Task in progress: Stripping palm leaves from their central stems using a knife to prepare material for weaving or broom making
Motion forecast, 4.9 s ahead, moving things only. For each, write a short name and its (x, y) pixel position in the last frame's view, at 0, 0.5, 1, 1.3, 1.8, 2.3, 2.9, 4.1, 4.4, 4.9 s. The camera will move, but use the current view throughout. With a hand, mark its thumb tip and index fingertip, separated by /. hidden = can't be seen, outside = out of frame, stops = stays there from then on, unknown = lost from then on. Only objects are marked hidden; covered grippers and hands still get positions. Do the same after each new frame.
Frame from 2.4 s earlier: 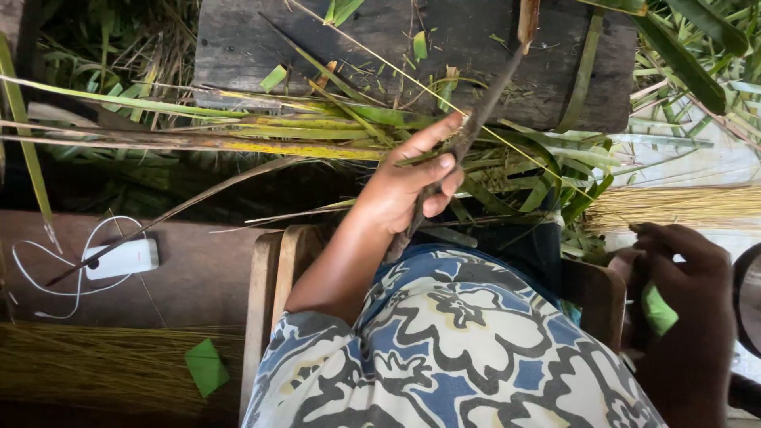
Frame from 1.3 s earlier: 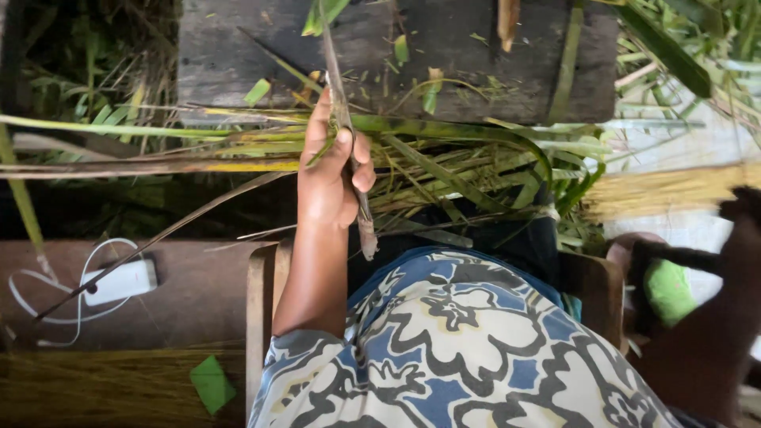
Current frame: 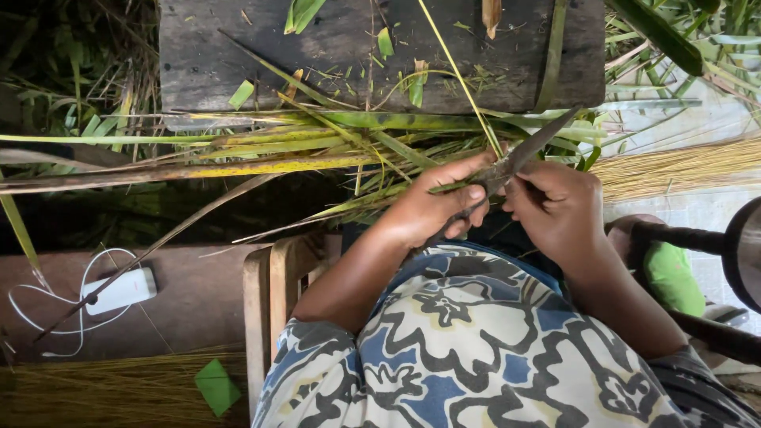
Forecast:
long-bladed knife: (497, 175) (472, 154) (502, 194) (500, 194) (491, 177) (490, 181) (442, 149) (276, 93) (369, 108) (494, 156)
thin yellow-green palm midrib: (466, 93) (456, 102) (470, 113) (437, 120) (441, 102) (436, 101) (430, 110) (430, 24) outside (554, 71)
left hand: (483, 192)/(497, 153) (455, 162)/(464, 129) (478, 213)/(498, 171) (476, 214)/(496, 175) (472, 192)/(478, 157) (476, 202)/(489, 159) (433, 160)/(440, 122) (268, 111)/(250, 61) (366, 109)/(369, 71) (477, 173)/(486, 120)
right hand: (511, 178)/(510, 171) (509, 184)/(513, 171) (517, 187)/(516, 184) (507, 187)/(512, 189) (498, 179)/(506, 174) (491, 186)/(499, 178) (532, 213)/(537, 210) unknown

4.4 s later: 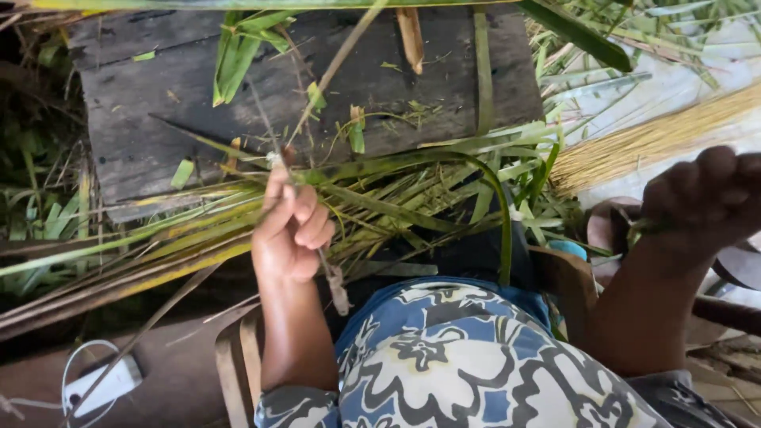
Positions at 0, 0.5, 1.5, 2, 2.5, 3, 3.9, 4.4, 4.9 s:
long-bladed knife: (294, 190) (427, 215) (420, 205) (460, 224) (461, 217) (401, 198) (451, 199) (462, 215) (402, 211)
thin yellow-green palm midrib: (327, 77) (474, 113) (393, 169) (396, 165) (401, 160) (388, 162) (391, 158) (387, 160) (395, 159)
left hand: (290, 194)/(286, 154) (413, 236)/(413, 180) (417, 224)/(422, 184) (451, 242)/(458, 202) (453, 232)/(455, 195) (404, 207)/(406, 175) (444, 213)/(442, 184) (454, 229)/(455, 194) (405, 210)/(406, 178)
right hand: (751, 188)/(744, 197) (504, 197)/(502, 192) (470, 246)/(459, 230) (472, 220)/(471, 228) (477, 220)/(471, 211) (462, 218)/(461, 214) (475, 209)/(475, 203) stops

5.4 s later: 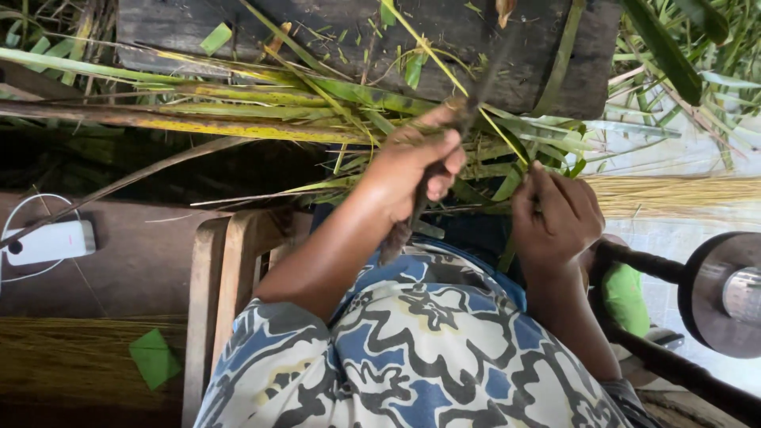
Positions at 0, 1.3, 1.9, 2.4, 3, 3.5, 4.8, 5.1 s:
long-bladed knife: (455, 137) (262, 86) (339, 91) (437, 143) (422, 120) (440, 145) (473, 159) (470, 164)
thin yellow-green palm midrib: (467, 95) (453, 73) (528, 105) (594, 133) (478, 119) (473, 154) (494, 159) (484, 164)
left hand: (457, 140)/(469, 111) (260, 81)/(252, 38) (336, 110)/(332, 55) (434, 157)/(439, 112) (422, 126)/(426, 93) (434, 142)/(438, 108) (459, 170)/(472, 138) (450, 168)/(461, 139)
right hand: (535, 170)/(533, 165) (709, 205)/(702, 192) (625, 141)/(627, 141) (548, 118)/(558, 104) (471, 216)/(462, 194) (491, 163)/(491, 158) (501, 177)/(492, 170) (487, 177)/(486, 178)

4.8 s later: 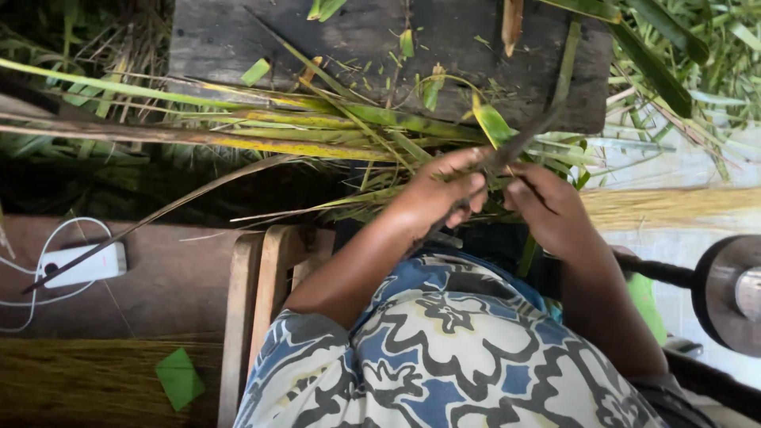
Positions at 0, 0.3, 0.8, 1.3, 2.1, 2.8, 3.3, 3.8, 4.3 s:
long-bladed knife: (490, 165) (487, 170) (461, 147) (444, 139) (448, 145) (504, 182) (413, 125) (457, 169) (498, 189)
thin yellow-green palm midrib: (509, 164) (500, 170) (496, 169) (483, 157) (530, 142) (504, 151) (492, 165) (506, 143) (490, 149)
left hand: (478, 175)/(488, 146) (469, 174)/(477, 149) (457, 153)/(462, 118) (439, 135)/(445, 121) (452, 151)/(448, 115) (489, 193)/(504, 161) (420, 127)/(422, 103) (461, 177)/(455, 136) (482, 203)/(497, 169)
right hand: (516, 180)/(508, 175) (504, 181)/(502, 182) (502, 186)/(498, 186) (504, 181)/(504, 184) (535, 169)/(528, 160) (520, 187)/(516, 186) (510, 199)/(506, 194) (512, 183)/(500, 183) (511, 189)/(499, 189)

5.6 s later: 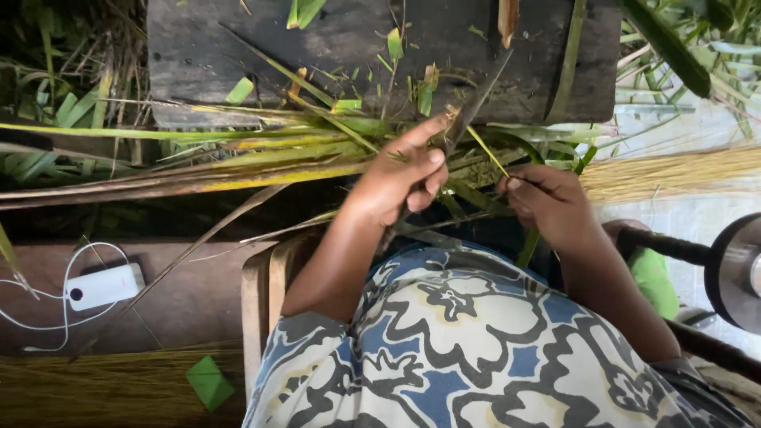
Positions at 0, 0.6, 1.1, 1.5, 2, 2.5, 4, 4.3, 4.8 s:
long-bladed knife: (448, 143) (473, 146) (485, 118) (523, 150) (424, 98) (477, 147) (440, 144) (361, 115) (480, 146)
thin yellow-green palm midrib: (490, 153) (523, 134) (520, 128) (513, 111) (508, 130) (480, 120) (482, 149) (505, 123) (489, 110)
left hand: (442, 159)/(451, 118) (475, 150)/(483, 111) (478, 127)/(484, 94) (513, 162)/(525, 126) (432, 106)/(434, 71) (467, 155)/(479, 116) (436, 154)/(438, 119) (375, 120)/(378, 91) (473, 150)/(482, 108)
right hand: (513, 182)/(503, 184) (537, 168)/(529, 163) (536, 157)/(535, 149) (538, 155)/(536, 148) (531, 174)/(523, 163) (510, 164)/(510, 148) (509, 175)/(507, 165) (533, 161)/(532, 155) (525, 159)/(521, 145)

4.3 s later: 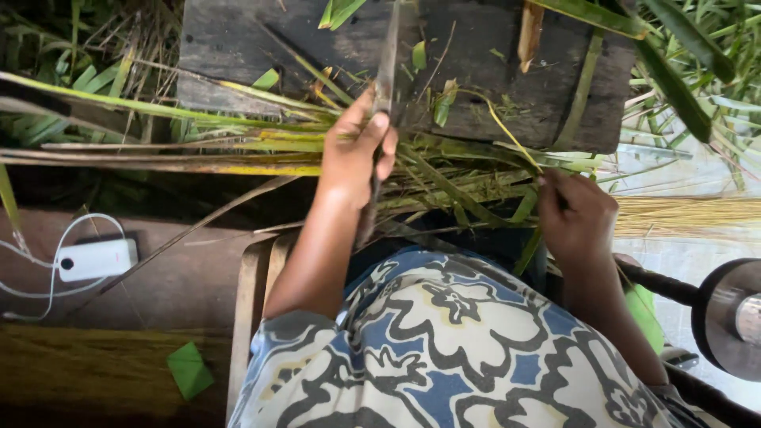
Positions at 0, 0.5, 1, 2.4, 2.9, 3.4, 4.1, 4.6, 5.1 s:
long-bladed knife: (382, 119) (491, 161) (455, 122) (451, 170) (436, 157) (514, 195) (523, 208) (520, 215) (484, 155)
thin yellow-green palm midrib: (516, 143) (504, 127) (492, 154) (510, 138) (524, 112) (501, 152) (498, 167) (489, 168) (529, 178)
left hand: (394, 125)/(400, 98) (485, 163)/(497, 125) (447, 133)/(450, 96) (456, 164)/(461, 146) (443, 157)/(444, 134) (506, 199)/(521, 173) (518, 214)/(531, 194) (505, 224)/(523, 198) (473, 160)/(488, 126)
right hand: (539, 181)/(539, 175) (534, 177)/(530, 163) (520, 196)/(515, 183) (524, 180)/(510, 171) (534, 169)/(535, 157) (523, 198)/(524, 190) (524, 217)/(530, 220) (526, 225)/(532, 227) (552, 215)/(553, 204)

